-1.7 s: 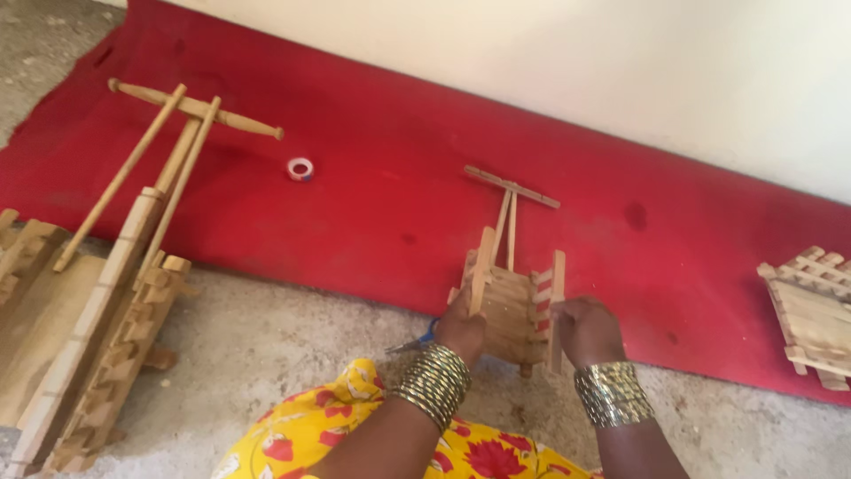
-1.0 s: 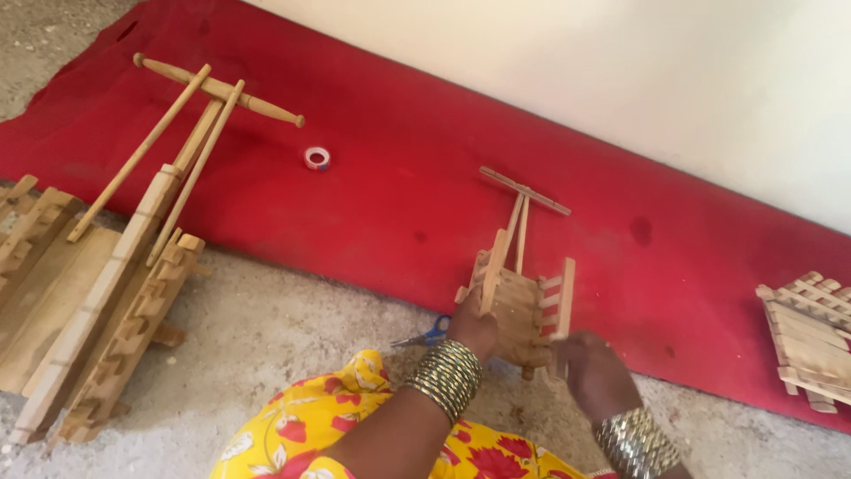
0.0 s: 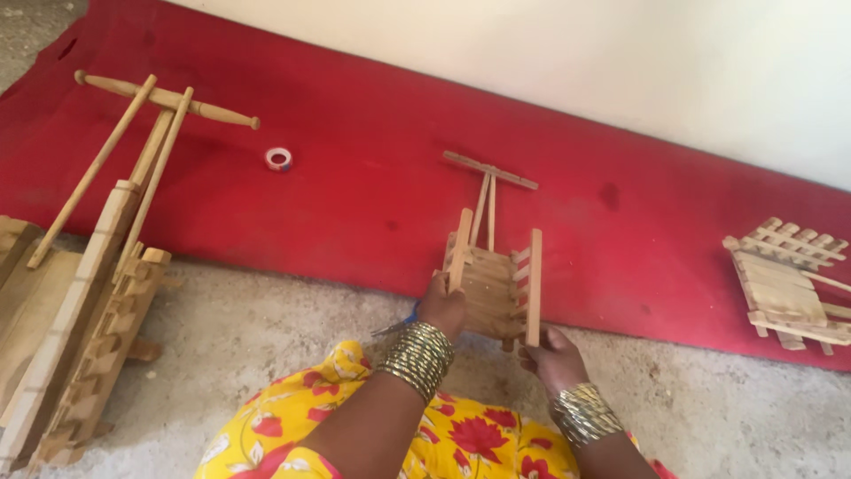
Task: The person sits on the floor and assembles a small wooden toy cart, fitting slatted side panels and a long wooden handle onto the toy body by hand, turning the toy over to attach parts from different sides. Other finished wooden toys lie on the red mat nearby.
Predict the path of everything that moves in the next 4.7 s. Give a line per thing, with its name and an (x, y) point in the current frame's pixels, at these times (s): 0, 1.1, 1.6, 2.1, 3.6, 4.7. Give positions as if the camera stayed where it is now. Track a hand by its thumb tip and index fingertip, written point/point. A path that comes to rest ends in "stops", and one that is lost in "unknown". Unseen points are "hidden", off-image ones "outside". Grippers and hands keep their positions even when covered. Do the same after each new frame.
right hand: (527, 343)/(527, 324) (522, 338)/(519, 334) (522, 338)/(524, 315) (515, 335)/(517, 322) (529, 314)/(526, 297) (530, 303)/(522, 289)

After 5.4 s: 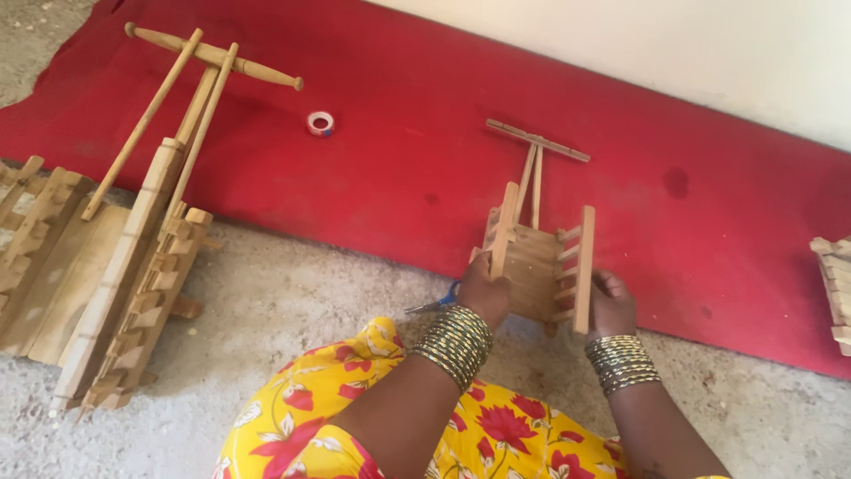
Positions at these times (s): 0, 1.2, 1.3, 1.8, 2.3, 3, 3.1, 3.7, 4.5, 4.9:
small wooden toy cart: (535, 259) (536, 258) (536, 258) (535, 256) (534, 255) (529, 249) (526, 249) (504, 247) stops
left hand: (502, 279)/(498, 255) (508, 281)/(504, 257) (509, 280)/(500, 255) (512, 280)/(504, 253) (512, 281)/(505, 255) (503, 278)/(492, 243) (497, 278)/(486, 248) (463, 261)/(461, 242) (466, 263)/(463, 243) (471, 266)/(464, 244)
right hand: (579, 270)/(578, 264) (581, 274)/(574, 267) (582, 272)/(567, 270) (581, 272)/(571, 264) (537, 286)/(531, 278) (501, 237)/(498, 234) (499, 239)/(493, 237) (471, 245)/(468, 237) (470, 252)/(465, 243) (473, 251)/(470, 247)

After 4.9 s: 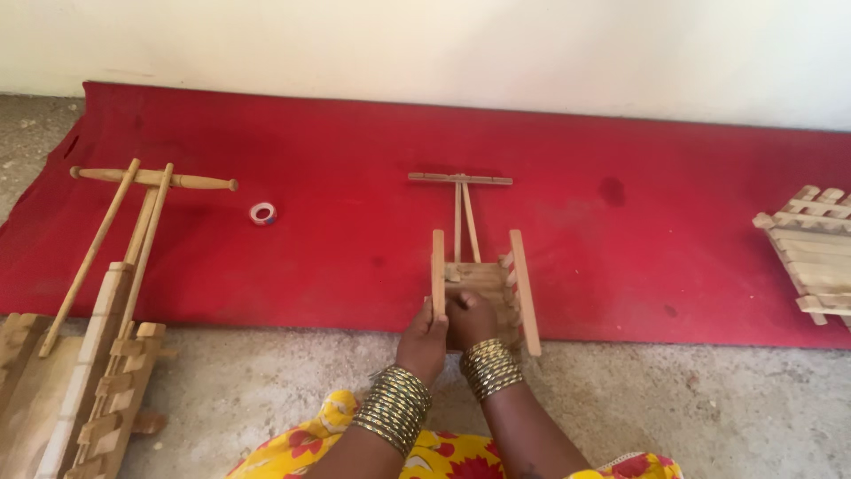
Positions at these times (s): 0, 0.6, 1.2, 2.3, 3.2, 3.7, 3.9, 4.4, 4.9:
small wooden toy cart: (479, 285) (474, 286) (475, 289) (484, 288) (500, 286) (503, 284) (502, 283) (500, 283) (502, 273)
left hand: (443, 313)/(434, 292) (433, 325)/(429, 301) (443, 354)/(425, 298) (461, 342)/(440, 294) (477, 333)/(456, 282) (477, 308)/(458, 278) (477, 308)/(460, 277) (448, 279)/(476, 280) (428, 280)/(463, 283)
right hand: (444, 296)/(442, 293) (439, 274)/(435, 267) (439, 274)/(437, 267) (455, 328)/(455, 290) (478, 307)/(486, 275) (481, 316)/(478, 291) (487, 331)/(478, 312) (476, 312)/(469, 287) (437, 255)/(448, 216)

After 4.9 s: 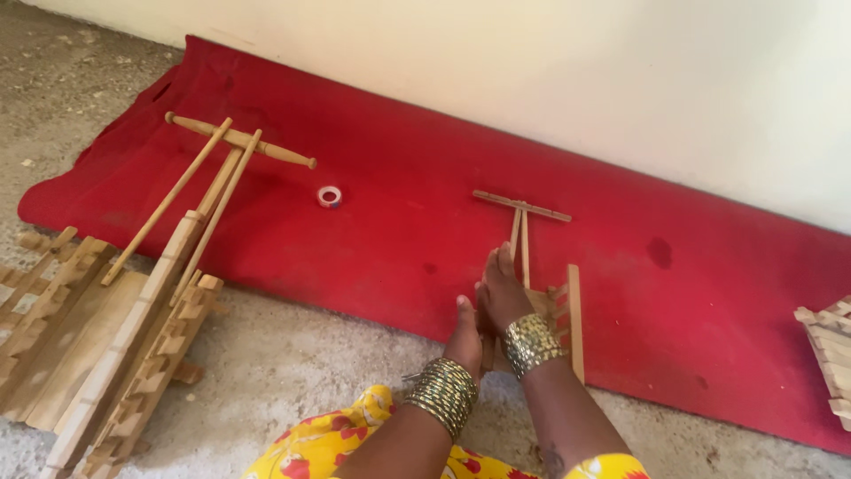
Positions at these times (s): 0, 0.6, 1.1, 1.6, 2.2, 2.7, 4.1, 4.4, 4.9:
left hand: (461, 295)/(490, 306) (518, 313)/(515, 313) (532, 350)/(507, 287) (547, 370)/(510, 303) (545, 371)/(508, 303) (547, 373)/(513, 308) (540, 376)/(508, 310) stops
right hand: (475, 273)/(493, 239) (549, 321)/(555, 296) (586, 329)/(581, 309) (621, 335)/(616, 321) (587, 350)/(579, 338) (581, 354)/(570, 351) (578, 330)/(570, 324) (552, 323)/(547, 316) (555, 327)/(547, 317)

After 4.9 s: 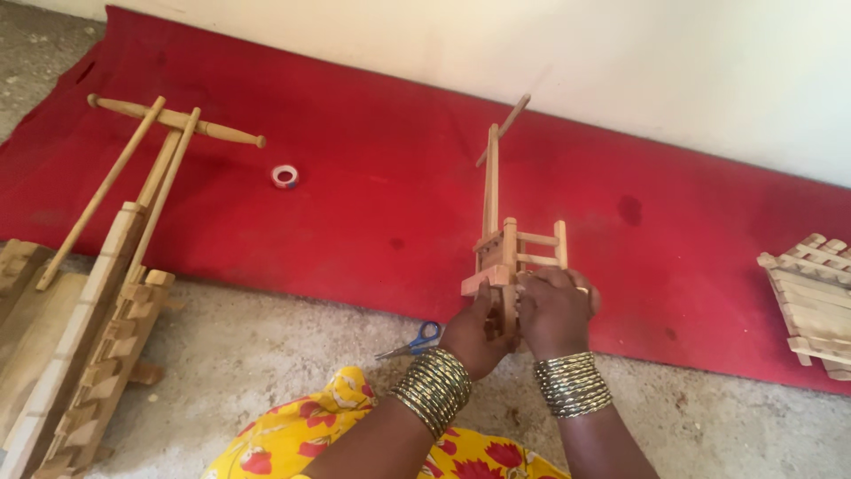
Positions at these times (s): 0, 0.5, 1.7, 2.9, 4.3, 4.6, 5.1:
small wooden toy cart: (516, 271) (516, 272) (529, 271) (529, 270) (535, 270) (529, 268) (525, 269)
left hand: (517, 342)/(481, 282) (516, 341)/(480, 281) (530, 339)/(496, 276) (534, 338)/(496, 281) (535, 336)/(500, 280) (536, 336)/(506, 275) (531, 341)/(502, 282)
right hand: (529, 292)/(521, 283) (530, 295)/(521, 284) (562, 268)/(557, 267) (562, 238)/(554, 234) (530, 325)/(536, 326) (547, 311)/(542, 293) (559, 308)/(556, 303)

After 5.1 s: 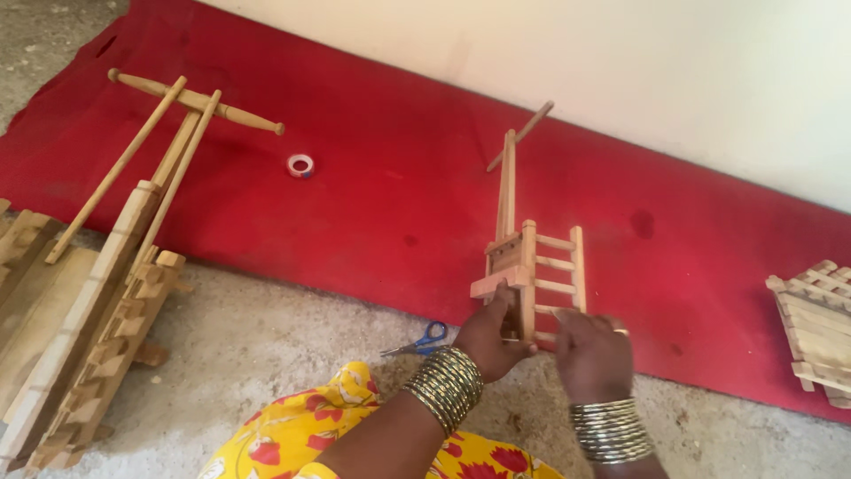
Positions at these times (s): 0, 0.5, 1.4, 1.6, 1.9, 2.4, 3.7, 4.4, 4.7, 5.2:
left hand: (534, 348)/(508, 287) (526, 353)/(498, 284) (540, 350)/(502, 279) (538, 347)/(504, 277) (542, 341)/(503, 269) (546, 342)/(505, 276) (543, 348)/(501, 278) (537, 344)/(501, 277) (535, 347)/(502, 280) (533, 357)/(498, 284)
right hand: (565, 317)/(561, 312) (615, 314)/(596, 299) (594, 319)/(579, 312) (579, 336)/(569, 324) (535, 272)/(529, 266) (547, 296)/(536, 284) (541, 291)/(532, 267) (546, 268)/(542, 270) (549, 249)/(541, 246) (545, 289)/(538, 277)

